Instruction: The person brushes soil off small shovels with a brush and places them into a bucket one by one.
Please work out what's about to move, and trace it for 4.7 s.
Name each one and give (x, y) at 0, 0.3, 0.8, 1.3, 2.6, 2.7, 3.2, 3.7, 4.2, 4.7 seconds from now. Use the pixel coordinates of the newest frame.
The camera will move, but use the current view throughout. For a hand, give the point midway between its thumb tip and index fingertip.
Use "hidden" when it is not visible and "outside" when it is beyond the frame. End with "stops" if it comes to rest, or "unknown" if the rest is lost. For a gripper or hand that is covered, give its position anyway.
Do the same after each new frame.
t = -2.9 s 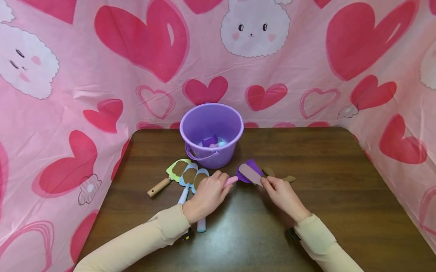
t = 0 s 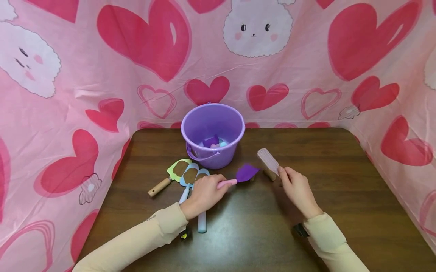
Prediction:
pink cleaning brush: (272, 165) (271, 164) (259, 173) (269, 168) (272, 166) (271, 166) (270, 166) (263, 169) (257, 174) (273, 166)
right hand: (282, 175) (281, 176) (271, 183) (277, 178) (279, 177) (278, 177) (277, 177) (273, 182) (269, 185) (280, 178)

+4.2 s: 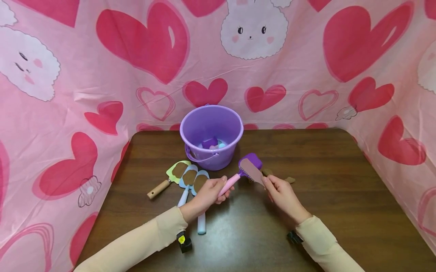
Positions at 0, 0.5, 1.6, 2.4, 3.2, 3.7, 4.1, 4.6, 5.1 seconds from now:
pink cleaning brush: (255, 175) (271, 167) (284, 164) (281, 171) (281, 171) (281, 172) (283, 171) (278, 170) (275, 173)
purple shovel with pink handle: (238, 176) (239, 176) (235, 174) (202, 139) (209, 144) (212, 143) (209, 145) stops
left hand: (229, 186) (230, 185) (221, 179) (194, 134) (204, 139) (209, 142) (204, 138) (205, 182) (203, 210)
right hand: (267, 186) (278, 178) (290, 178) (289, 185) (289, 185) (290, 185) (291, 184) (286, 183) (283, 186)

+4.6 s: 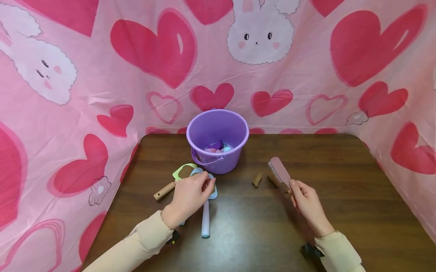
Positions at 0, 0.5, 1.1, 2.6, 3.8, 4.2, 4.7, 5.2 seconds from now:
pink cleaning brush: (283, 175) (281, 178) (281, 179) (252, 186) (258, 179) (255, 181) (255, 179) (260, 177)
light blue shovel with pale handle: (206, 204) (206, 204) (207, 202) (231, 186) (236, 182) stops
left hand: (209, 184) (208, 213) (208, 220) (223, 195) (230, 190) stops
right hand: (292, 188) (289, 191) (290, 192) (262, 199) (264, 192) (263, 193) (264, 192) (267, 189)

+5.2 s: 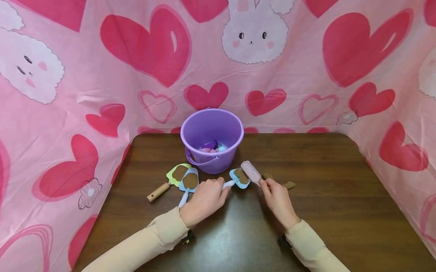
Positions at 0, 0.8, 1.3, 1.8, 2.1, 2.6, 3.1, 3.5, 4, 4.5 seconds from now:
pink cleaning brush: (255, 176) (251, 177) (247, 182) (255, 176) (250, 180) (259, 173) (254, 176) (264, 171) (249, 181) (250, 179)
right hand: (262, 188) (260, 189) (256, 193) (264, 188) (261, 190) (265, 185) (264, 188) (272, 182) (259, 191) (260, 189)

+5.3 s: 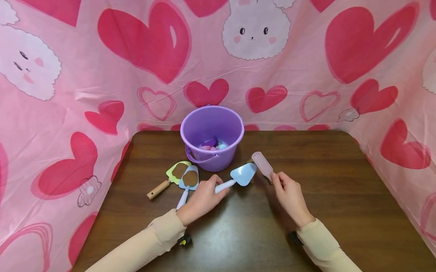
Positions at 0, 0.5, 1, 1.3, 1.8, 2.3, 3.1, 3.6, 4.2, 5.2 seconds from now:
pink cleaning brush: (266, 168) (263, 172) (248, 177) (257, 171) (255, 172) (247, 181) (265, 170) (267, 171) (272, 180) (270, 182)
light blue shovel with pale handle: (231, 182) (231, 179) (234, 185) (233, 185) (232, 185) (230, 182) (233, 184) (234, 186) (212, 169) (207, 141)
left hand: (225, 189) (226, 189) (228, 193) (228, 193) (227, 194) (226, 190) (227, 192) (229, 195) (204, 177) (202, 139)
right hand: (274, 181) (272, 186) (258, 189) (264, 184) (263, 185) (258, 191) (271, 182) (273, 182) (282, 194) (280, 194)

